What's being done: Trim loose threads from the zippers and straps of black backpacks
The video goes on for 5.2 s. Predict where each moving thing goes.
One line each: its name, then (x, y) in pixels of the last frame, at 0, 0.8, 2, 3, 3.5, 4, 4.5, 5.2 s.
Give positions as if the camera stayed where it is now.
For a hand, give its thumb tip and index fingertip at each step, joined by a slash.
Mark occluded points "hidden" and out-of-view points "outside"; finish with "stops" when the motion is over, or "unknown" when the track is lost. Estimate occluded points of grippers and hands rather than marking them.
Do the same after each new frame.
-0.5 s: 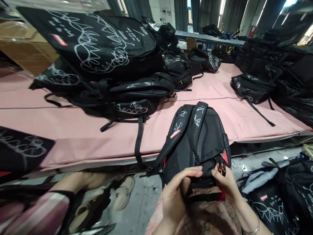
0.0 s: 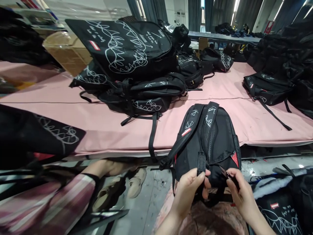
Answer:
black backpack with white scribbles: (205, 149) (207, 148) (210, 147) (207, 141) (213, 113) (213, 119) (219, 119) (219, 117)
small thread snips: (228, 175) (218, 175) (221, 172) (232, 149) (236, 140) (219, 152) (239, 140) (236, 110)
left hand: (206, 173)/(209, 176) (210, 176)/(212, 181) (210, 173)/(210, 169) (182, 137)/(182, 138) (183, 107)/(178, 94) (218, 113)/(214, 105) (215, 108)/(215, 103) (218, 103)/(216, 107)
right hand: (228, 182)/(225, 176) (221, 177)/(220, 179) (220, 173)/(215, 171) unknown

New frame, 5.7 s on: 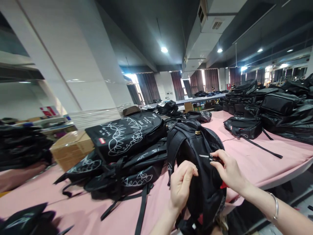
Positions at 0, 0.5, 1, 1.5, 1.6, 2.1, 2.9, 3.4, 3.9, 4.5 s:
black backpack with white scribbles: (198, 175) (203, 177) (203, 178) (199, 176) (200, 173) (202, 169) (202, 174) stops
small thread snips: (210, 157) (207, 148) (204, 145) (209, 171) (212, 166) (235, 137) (223, 144) (224, 148) (226, 150) (208, 156)
left hand: (192, 166)/(195, 170) (195, 134)/(194, 137) (191, 131)/(192, 136) (168, 140)/(168, 143) (166, 142)/(166, 142) (181, 172)/(184, 167) (186, 159)/(195, 150) (188, 150)/(187, 142) (194, 156)/(194, 152) (190, 148)/(192, 153)
right hand: (213, 161)/(210, 159) (205, 149)/(205, 147) (205, 146)/(204, 147) (212, 169)/(208, 155) (214, 166)/(209, 154) (230, 140)/(230, 138) (222, 147)/(220, 140) (226, 151)/(221, 143) (224, 156)/(222, 144) (211, 160)/(208, 156)

